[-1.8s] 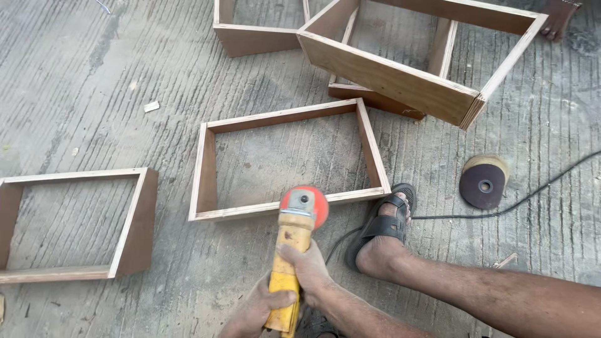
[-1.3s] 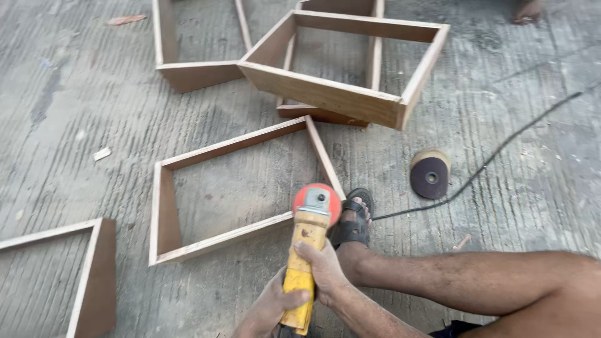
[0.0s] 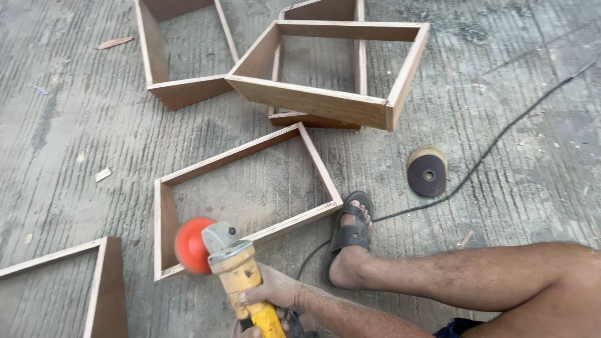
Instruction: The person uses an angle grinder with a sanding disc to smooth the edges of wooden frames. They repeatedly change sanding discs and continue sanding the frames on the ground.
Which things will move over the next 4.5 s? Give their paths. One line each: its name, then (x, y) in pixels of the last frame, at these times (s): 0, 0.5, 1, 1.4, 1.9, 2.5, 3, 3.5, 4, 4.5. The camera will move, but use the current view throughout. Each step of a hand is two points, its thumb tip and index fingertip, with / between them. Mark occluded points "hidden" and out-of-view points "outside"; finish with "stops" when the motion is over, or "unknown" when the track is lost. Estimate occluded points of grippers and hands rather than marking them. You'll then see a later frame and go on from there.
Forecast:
yellow angle grinder: (240, 280) (235, 274) (284, 277) (290, 282) (300, 286) (302, 291) (293, 284) (299, 270) (302, 293) (302, 295)
worn brown sanding disc: hidden (191, 244) (256, 231) (273, 238) (293, 244) (300, 245) (287, 240) (297, 224) (294, 248) (292, 251)
small silver lock nut: hidden hidden (254, 232) (271, 237) (291, 243) (299, 245) (285, 239) (296, 224) (293, 248) (291, 251)
left hand: (278, 317)/(280, 294) (265, 303)/(244, 277) (300, 315)/(280, 294) (306, 324)/(285, 304) (310, 336)/(288, 308) outside/(284, 305) (307, 328)/(281, 293) (309, 310)/(281, 274) (314, 336)/(286, 301) (315, 335)/(286, 299)
right hand: (314, 256)/(292, 234) (310, 255)/(289, 229) (271, 273)/(285, 248) (287, 272)/(304, 238) (300, 276)/(315, 248) (303, 279)/(318, 253) (289, 273)/(308, 243) (298, 252)/(308, 228) (322, 266)/(328, 249) (325, 254)/(325, 259)

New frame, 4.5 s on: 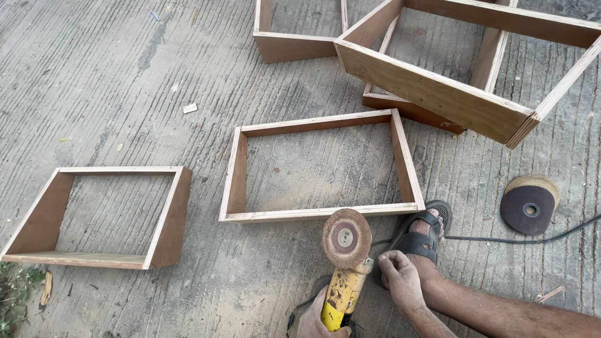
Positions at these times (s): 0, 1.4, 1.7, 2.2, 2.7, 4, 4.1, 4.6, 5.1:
yellow angle grinder: (345, 284) (339, 303) (339, 305) (353, 303) (336, 310) (331, 315) (323, 309) (322, 310) (304, 289)
worn brown sanding disc: (346, 238) (351, 259) (352, 262) (368, 254) (351, 265) (335, 273) (322, 271) (323, 265) (316, 244)
small silver lock nut: (345, 238) (351, 259) (351, 262) (367, 254) (350, 265) (338, 274) (324, 272) (322, 264) (316, 243)
left hand: (349, 327)/(327, 281) (339, 228)/(340, 233) (332, 234)/(335, 244) (338, 272)/(344, 289) (355, 235)/(346, 241) (311, 238)/(309, 245) (315, 226)/(316, 221) (299, 229)/(298, 224) (313, 260)/(320, 271)
right hand: (379, 253)/(377, 257) (391, 251)/(422, 243) (392, 250)/(425, 243) (390, 255)/(422, 244) (392, 250)/(428, 243) (337, 284)/(344, 247) (328, 290)/(331, 250) (319, 286)/(330, 229) (319, 275)/(325, 259)

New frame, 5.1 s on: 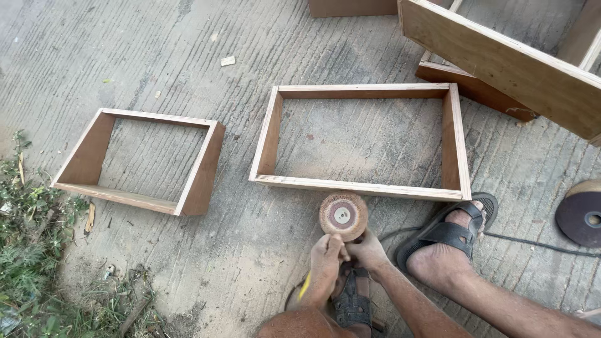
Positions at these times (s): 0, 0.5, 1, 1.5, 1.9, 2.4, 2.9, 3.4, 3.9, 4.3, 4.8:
yellow angle grinder: (324, 258) (320, 260) (320, 260) (319, 256) (323, 260) (324, 258) (326, 256) (310, 260) (307, 263) (308, 262) (310, 258)
worn brown sanding disc: (343, 217) (338, 217) (341, 219) (351, 228) (352, 231) (351, 229) (351, 229) (351, 228) (352, 236) (356, 231) (357, 228)
small silver lock nut: (342, 216) (337, 216) (341, 218) (349, 228) (351, 231) (350, 229) (349, 230) (350, 228) (348, 236) (355, 231) (356, 230)
left hand: (339, 233)/(344, 245) (327, 191)/(327, 189) (321, 194)/(318, 190) (332, 207)/(329, 198) (322, 245)/(321, 250) (320, 234)/(314, 220) (327, 231)/(324, 221) (355, 263)/(357, 240) (356, 266)/(345, 234) (358, 262)/(345, 224) (366, 258)/(354, 211)
right hand: (341, 247)/(349, 233) (337, 241)/(357, 211) (338, 241)/(351, 215) (346, 248)/(349, 237) (350, 251)/(353, 236) (349, 245)/(354, 234) (349, 247)/(354, 235) (350, 256)/(357, 242) (350, 253)/(358, 230) (360, 249)/(369, 233) (377, 248)/(385, 223)

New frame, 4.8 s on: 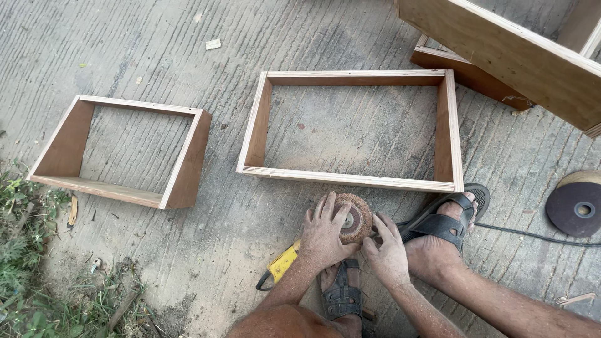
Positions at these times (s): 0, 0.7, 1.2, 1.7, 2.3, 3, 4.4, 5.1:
worn brown sanding disc: (348, 219) (439, 226) (521, 232) (561, 251) stops
dark purple sanding disc: (578, 209) (578, 209) (578, 209) (577, 205) (441, 216) (344, 223) stops
small silver lock nut: (347, 221) (342, 227) (337, 232) (327, 255) (317, 255) (310, 237) (309, 237) hidden
left hand: (357, 249)/(345, 202) (299, 228)/(325, 202) (332, 225)/(346, 214) (329, 256)/(337, 244) (325, 253)/(330, 244) (324, 230)/(317, 220) (324, 230)/(314, 218) (322, 228)/(309, 219)
right hand: (368, 238)/(377, 214) (327, 252)/(326, 225) (536, 228)/(557, 214) (471, 234)/(459, 193) (410, 263)/(399, 242) (353, 223)/(365, 206) (353, 221)/(367, 204) (350, 217)/(360, 215)

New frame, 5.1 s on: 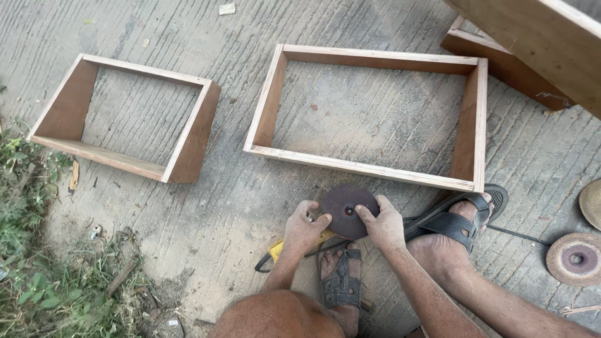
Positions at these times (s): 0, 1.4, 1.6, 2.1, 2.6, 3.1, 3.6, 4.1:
left hand: (328, 215)/(315, 204) (352, 224)/(348, 203) (354, 223)/(348, 204) (356, 224)/(350, 205) (349, 213)/(345, 201) (343, 204)/(325, 183) (346, 207)/(332, 189) (351, 206)/(330, 185)
right hand: (358, 207)/(368, 206) (357, 208)/(364, 204) (358, 207)/(364, 204) (365, 208)/(371, 200) (355, 211)/(370, 201) (355, 214)/(369, 203) (356, 209)/(366, 198) (355, 210)/(374, 195)

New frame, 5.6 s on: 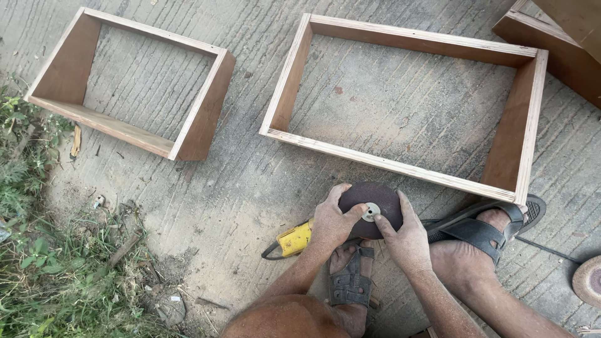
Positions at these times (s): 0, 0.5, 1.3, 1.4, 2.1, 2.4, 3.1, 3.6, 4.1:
right hand: (376, 217)/(402, 191) (379, 215)/(402, 190) (378, 215)/(394, 193) (378, 214)/(396, 191) (380, 219)/(408, 197) (385, 229)/(413, 215) (380, 226)/(411, 214) (380, 220)/(399, 206) (385, 217)/(396, 205)

